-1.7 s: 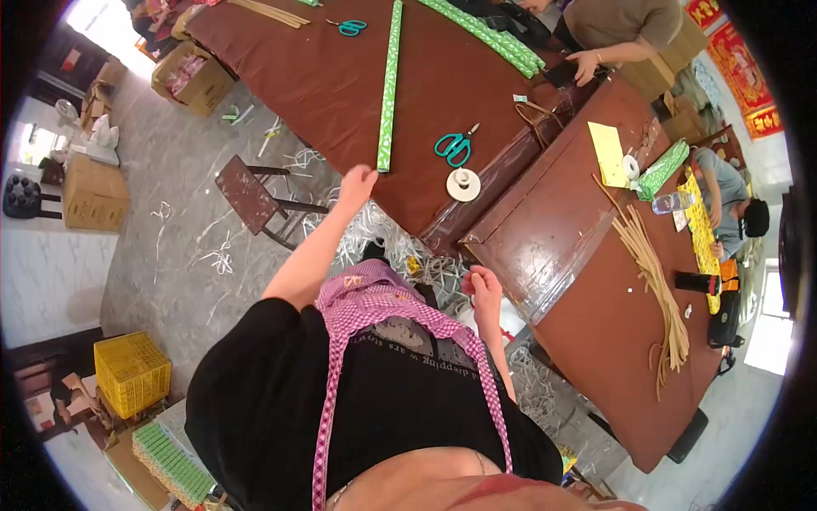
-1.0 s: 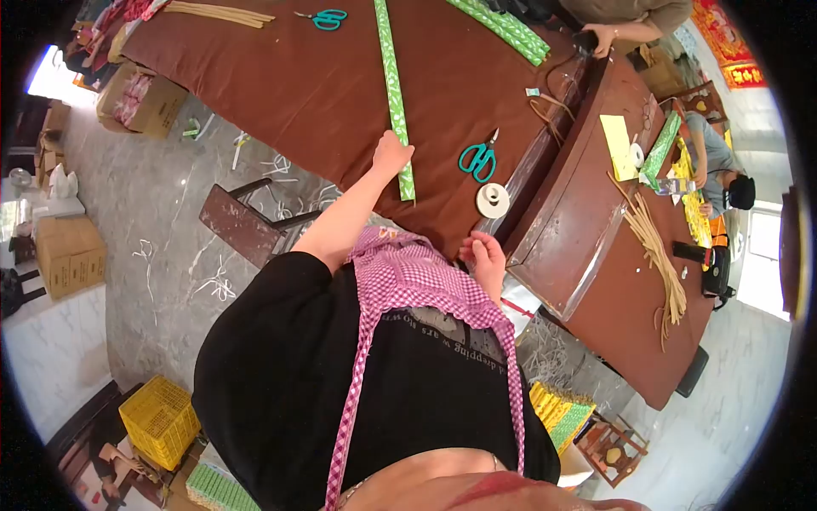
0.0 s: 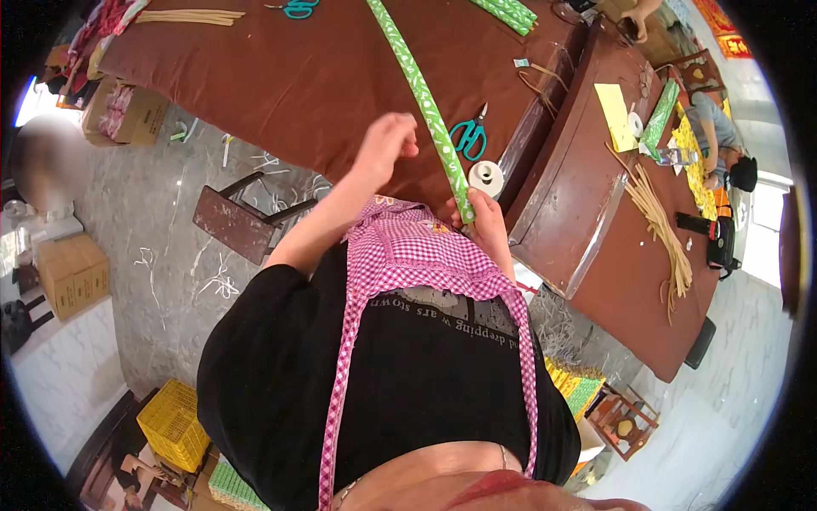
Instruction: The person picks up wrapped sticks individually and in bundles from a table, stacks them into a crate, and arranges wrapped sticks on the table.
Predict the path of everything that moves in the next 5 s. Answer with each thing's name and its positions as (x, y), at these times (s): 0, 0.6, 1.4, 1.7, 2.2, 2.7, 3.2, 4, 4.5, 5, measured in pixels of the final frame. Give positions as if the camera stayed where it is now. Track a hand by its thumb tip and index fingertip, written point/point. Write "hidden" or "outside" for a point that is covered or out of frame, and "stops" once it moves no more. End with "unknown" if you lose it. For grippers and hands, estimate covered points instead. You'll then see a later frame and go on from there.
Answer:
green patterned wrapped stick: (421, 92) (422, 93) (425, 94) (424, 94) (424, 88) (423, 91) (438, 100) (440, 94) (434, 83) (445, 103)
left hand: (410, 121)/(413, 130) (126, 387)/(140, 379) (172, 374)/(190, 365) (188, 383)/(205, 371) (427, 93)/(428, 91) (438, 109)/(439, 117) (425, 72)/(430, 77) (405, 50)/(412, 53) (429, 74)/(438, 74) (435, 88)/(442, 88)
right hand: (472, 191)/(458, 188) (475, 192)/(459, 192) (476, 194)/(461, 196) (476, 194)/(461, 194) (477, 195)/(462, 198) (472, 198)/(460, 203) (497, 218)/(483, 218) (554, 253)/(535, 239) (540, 197)/(520, 171) (547, 181)/(529, 172)

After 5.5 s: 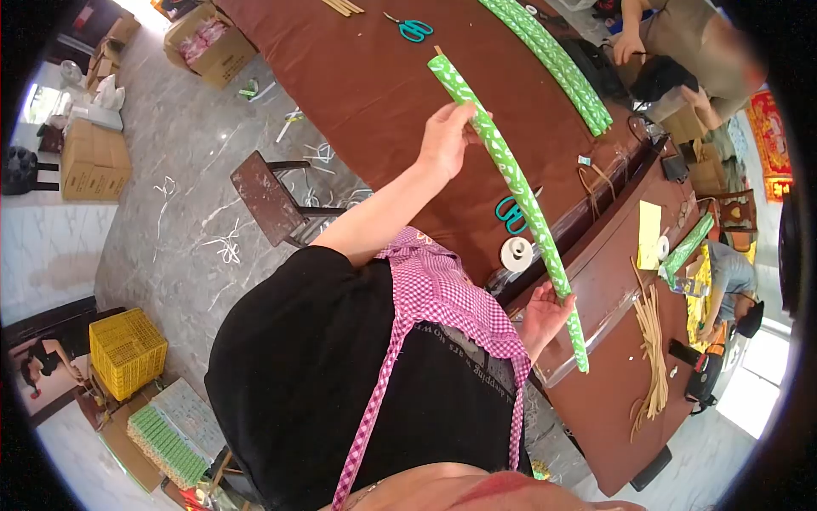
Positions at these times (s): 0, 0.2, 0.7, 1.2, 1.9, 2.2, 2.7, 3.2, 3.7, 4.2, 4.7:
green patterned wrapped stick: (521, 192) (520, 194) (517, 208) (533, 218) (562, 238) (578, 252) (571, 252) (555, 243) (546, 231) (534, 225) (524, 220)
left hand: (472, 106)/(480, 108) (451, 92)/(460, 93) (417, 86)/(420, 81) (405, 96)/(417, 98) (389, 111)/(400, 107) (363, 105)/(369, 103) (346, 107)/(350, 103) (344, 104)/(354, 96) (349, 98)/(364, 90) (352, 94)/(369, 83) (364, 94)/(373, 81)
right hand: (576, 297)/(565, 286) (578, 302)/(566, 291) (582, 305)/(571, 297) (607, 305)/(593, 293) (624, 309)/(618, 299) (633, 316)/(628, 307) (643, 331)/(640, 321) (634, 327)/(631, 318) (630, 329)/(627, 317) (626, 332)/(624, 315) (622, 340)/(618, 323)

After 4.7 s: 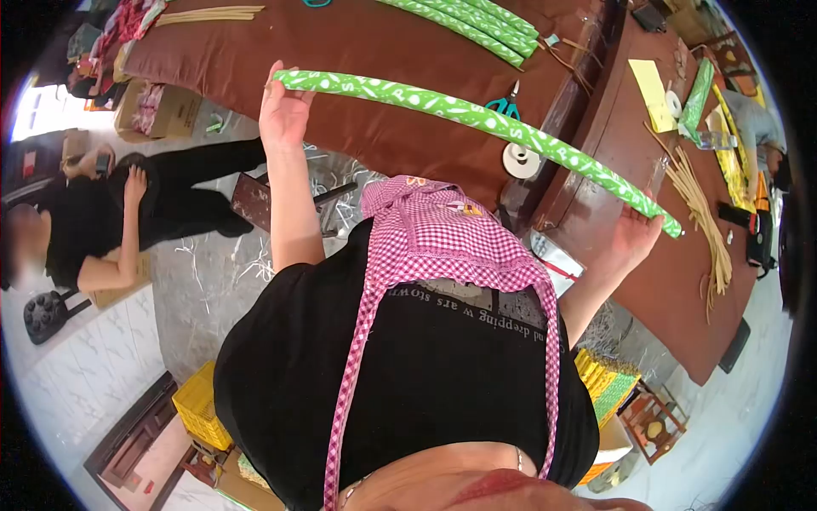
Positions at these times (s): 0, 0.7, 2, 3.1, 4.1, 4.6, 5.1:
green patterned wrapped stick: (492, 121) (502, 131) (650, 168) (558, 85) (557, 106) (584, 132) (596, 158)
left hand: (273, 83)/(278, 66) (298, 76)/(305, 62) (415, 133)/(423, 126) (533, 104)/(544, 94) (483, 57)/(493, 60) (469, 71)/(491, 74) (464, 79)/(488, 81)
right hand: (663, 220)/(653, 200) (661, 235)/(651, 215) (659, 171)/(659, 157) (581, 173)/(585, 145) (578, 191)/(582, 175) (639, 210)/(637, 191) (656, 220)/(651, 207)

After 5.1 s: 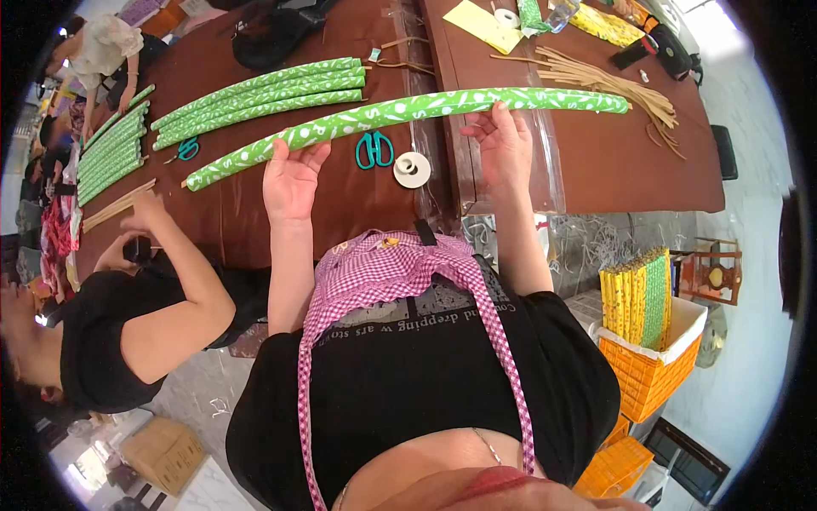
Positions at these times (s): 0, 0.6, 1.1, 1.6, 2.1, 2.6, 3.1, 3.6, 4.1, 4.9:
green patterned wrapped stick: (403, 110) (377, 121) (359, 126) (352, 126) (362, 120) (369, 134) (370, 134) (391, 142) (392, 151) (401, 153)
left hand: (275, 142)/(292, 130) (281, 143)/(292, 130) (292, 148)/(294, 127) (266, 142)/(283, 135) (201, 154)/(208, 147) (205, 175)/(209, 170) (199, 176)/(202, 170) (94, 448)/(99, 422) (118, 486)/(134, 489) unknown
right hand: (503, 105)/(493, 101) (504, 112)/(489, 111) (500, 116)/(489, 114) (505, 120)/(491, 118) (518, 118)/(505, 116) (511, 123)/(498, 123) (519, 127)/(504, 124) (514, 130)/(498, 128) (507, 133)/(492, 131) (505, 132)/(490, 129)

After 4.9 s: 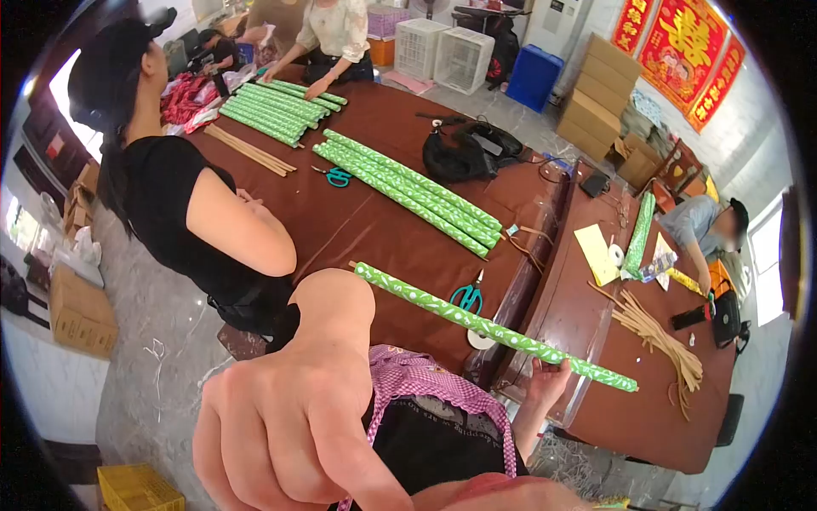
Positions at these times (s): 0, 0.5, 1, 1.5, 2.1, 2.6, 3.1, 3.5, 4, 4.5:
green patterned wrapped stick: (495, 332) (500, 336) (506, 333) (507, 331) (516, 336) (498, 342) (489, 345) (569, 368) (579, 392) (556, 338)
left hand: (267, 507)/outside (301, 418)/(331, 415) (359, 237)/(358, 231) (375, 249)/(372, 236) (373, 251)/(372, 240) (353, 277)/(355, 276) (358, 289)/(357, 287) (444, 294)/(446, 291) (516, 341)/(517, 339) (424, 272)/(426, 267)
right hand: (569, 361)/(562, 353) (572, 367)/(566, 360) (586, 372)/(580, 364) (580, 368)/(572, 361) (568, 364)/(563, 358) (543, 354)/(536, 350) (538, 360)/(532, 358) (604, 384)/(599, 380) (615, 413)/(611, 411) (610, 366)/(606, 358)

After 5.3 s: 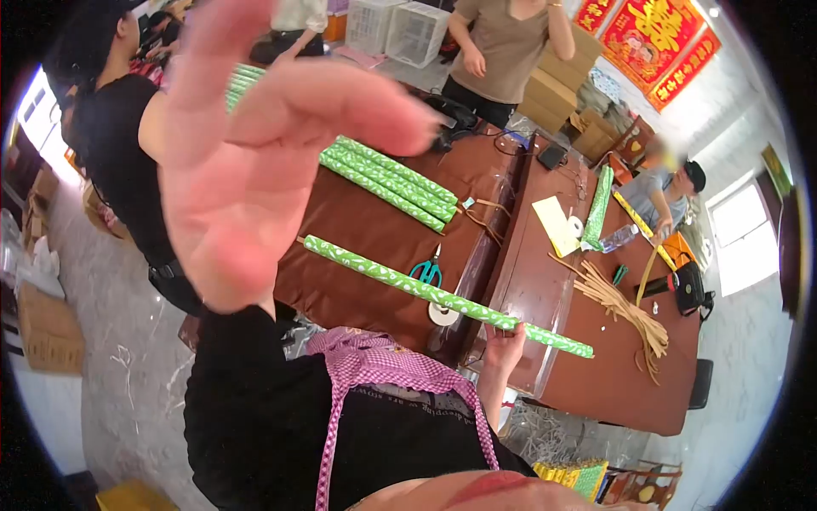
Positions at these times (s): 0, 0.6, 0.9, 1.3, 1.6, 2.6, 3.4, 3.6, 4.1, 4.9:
green patterned wrapped stick: (449, 301) (428, 309) (426, 307) (433, 304) (437, 298) (476, 297) (482, 305) (481, 304) (471, 296) (460, 297)
left hand: (214, 354)/outside (142, 367)/(132, 172) (306, 233)/(375, 71) (419, 271)/(419, 251) (406, 294)/(406, 279) (329, 228)/(330, 218) (331, 231)/(336, 227) (329, 231)/(333, 226) (321, 225)/(324, 216) (315, 227)/(321, 225)
right hand: (525, 326)/(516, 321) (512, 331)/(502, 324) (509, 323)/(500, 320) (513, 321)/(503, 317) (520, 320)/(510, 314) (557, 331)/(548, 324) (550, 334)/(542, 326) (547, 333)/(540, 326) (534, 326)/(532, 320) (530, 328)/(527, 325)

